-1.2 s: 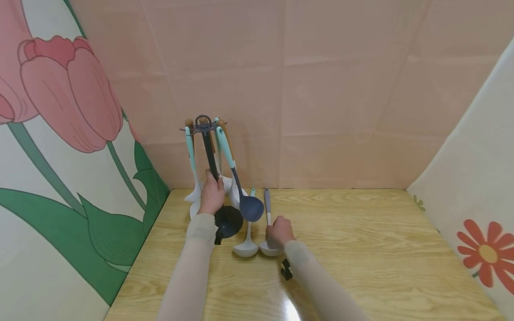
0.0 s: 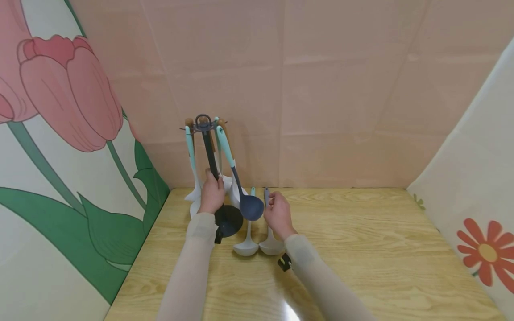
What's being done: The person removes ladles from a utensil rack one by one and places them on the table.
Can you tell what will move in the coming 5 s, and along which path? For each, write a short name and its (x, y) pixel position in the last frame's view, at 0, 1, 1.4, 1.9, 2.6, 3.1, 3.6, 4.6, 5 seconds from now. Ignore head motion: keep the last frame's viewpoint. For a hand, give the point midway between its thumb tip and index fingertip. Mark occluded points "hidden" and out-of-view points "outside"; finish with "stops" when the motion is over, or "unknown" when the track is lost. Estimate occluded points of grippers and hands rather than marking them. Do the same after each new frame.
navy ladle with turquoise handle: (237, 177) (237, 177) (237, 178) (237, 178) (233, 179) (231, 182) (228, 185) stops
right hand: (279, 202) (263, 198) (256, 196) (251, 193) (243, 191) (240, 198) (239, 200) (235, 205) (235, 206)

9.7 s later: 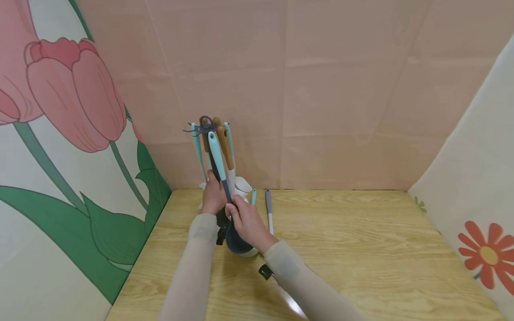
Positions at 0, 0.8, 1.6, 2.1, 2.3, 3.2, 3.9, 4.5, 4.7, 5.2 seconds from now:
navy ladle with turquoise handle: (226, 189) (229, 191) (234, 190) (247, 187) (250, 187) (269, 188) (280, 190) (290, 193) (292, 197) (293, 206)
right hand: (236, 208) (239, 208) (242, 206) (254, 201) (257, 201) (275, 201) (287, 200) (297, 201) (300, 205) (301, 214)

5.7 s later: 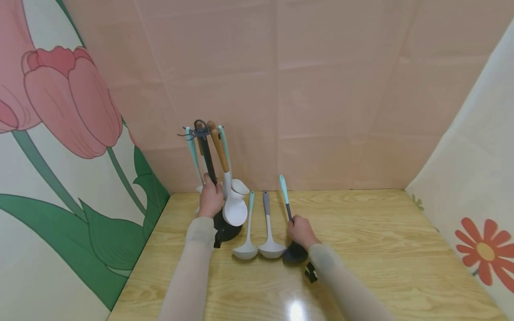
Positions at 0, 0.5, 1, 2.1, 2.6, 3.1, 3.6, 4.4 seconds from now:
right hand: (299, 225) (300, 229) (300, 230) (300, 229) (300, 230) (300, 225) (280, 212) (249, 197)

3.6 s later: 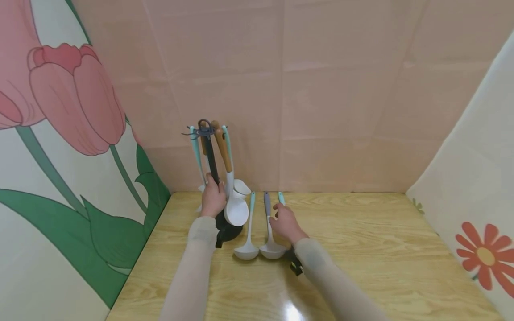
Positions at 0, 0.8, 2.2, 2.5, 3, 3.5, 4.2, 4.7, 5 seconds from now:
white ladle with wooden handle: (230, 176) (230, 176) (230, 182) (231, 183) (227, 186) stops
right hand: (281, 213) (251, 197) (238, 200) (239, 203) stops

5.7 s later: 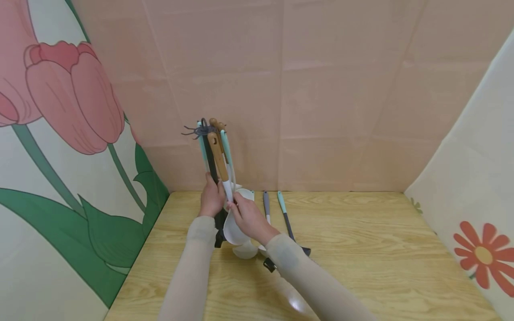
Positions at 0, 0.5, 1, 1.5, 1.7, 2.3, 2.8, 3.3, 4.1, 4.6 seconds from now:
white ladle with wooden handle: (226, 185) (227, 186) (229, 186) (233, 188) (234, 189) (242, 191) (246, 194) (256, 196) (266, 194) (271, 194)
right hand: (237, 204) (238, 205) (238, 205) (241, 206) (243, 206) (251, 209) (256, 211) (263, 212) (273, 208) (278, 208)

